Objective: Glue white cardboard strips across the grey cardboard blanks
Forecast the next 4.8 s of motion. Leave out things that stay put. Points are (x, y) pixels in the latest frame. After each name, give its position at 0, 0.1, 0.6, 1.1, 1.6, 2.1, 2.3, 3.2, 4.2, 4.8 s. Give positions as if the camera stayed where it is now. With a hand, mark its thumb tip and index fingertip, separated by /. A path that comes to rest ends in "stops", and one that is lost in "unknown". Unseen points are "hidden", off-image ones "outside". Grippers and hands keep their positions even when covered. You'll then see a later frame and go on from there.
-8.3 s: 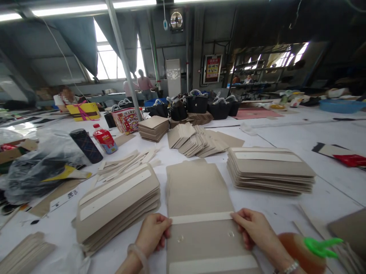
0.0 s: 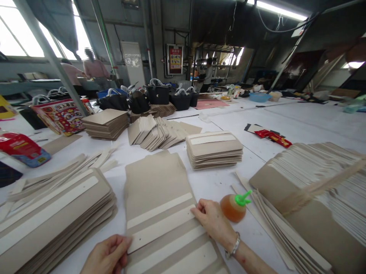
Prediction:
bunch of grey cardboard blanks with white strips: (173, 257) (173, 257) (173, 257) (173, 257) (173, 257) (173, 257) (173, 257) (173, 257) outside outside
left hand: (134, 234)/(125, 258) (133, 235)/(125, 258) (133, 234)/(125, 252) (131, 236)/(126, 249) (129, 238)/(126, 249) (129, 239)/(125, 250) (128, 241)/(137, 228) (132, 263)/(152, 240) outside outside
right hand: (195, 208)/(200, 218) (194, 208)/(200, 218) (192, 208)/(199, 219) (192, 208)/(199, 219) (192, 208)/(199, 219) (193, 208)/(199, 218) (195, 209)/(192, 203) (204, 220)/(184, 217) outside outside

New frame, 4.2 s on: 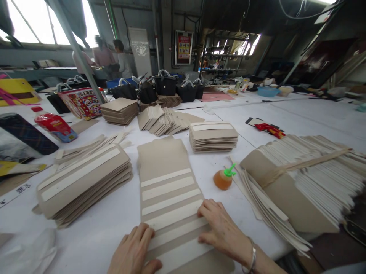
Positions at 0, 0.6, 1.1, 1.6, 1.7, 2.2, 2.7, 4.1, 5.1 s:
bunch of grey cardboard blanks with white strips: (176, 225) (176, 223) (177, 222) (175, 212) (174, 211) (174, 199) (172, 190) (169, 209) (168, 209)
left hand: (152, 262)/(155, 243) (156, 240)/(155, 241) (158, 253)/(157, 255) (156, 216)/(154, 207) (154, 219)/(153, 210) (151, 198)/(152, 189) (153, 187)/(152, 179) unknown
right hand: (200, 238)/(200, 222) (201, 222)/(199, 219) (202, 238)/(201, 234) (189, 204)/(189, 190) (190, 208)/(190, 190) (185, 189)/(185, 177) (181, 179)/(182, 169) (197, 216)/(196, 187) (193, 207)/(190, 194)

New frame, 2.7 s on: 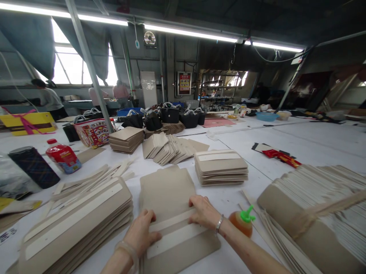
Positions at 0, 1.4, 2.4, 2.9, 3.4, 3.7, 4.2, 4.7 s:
bunch of grey cardboard blanks with white strips: (180, 241) outside outside outside (81, 210) (83, 213) (74, 222) (74, 222)
right hand: (189, 224)/(190, 209) outside/(209, 239) outside/(203, 253) outside/(169, 267) (113, 177)/(117, 173) (114, 181)/(119, 176) (153, 269)/(156, 254) (175, 237)/(174, 217)

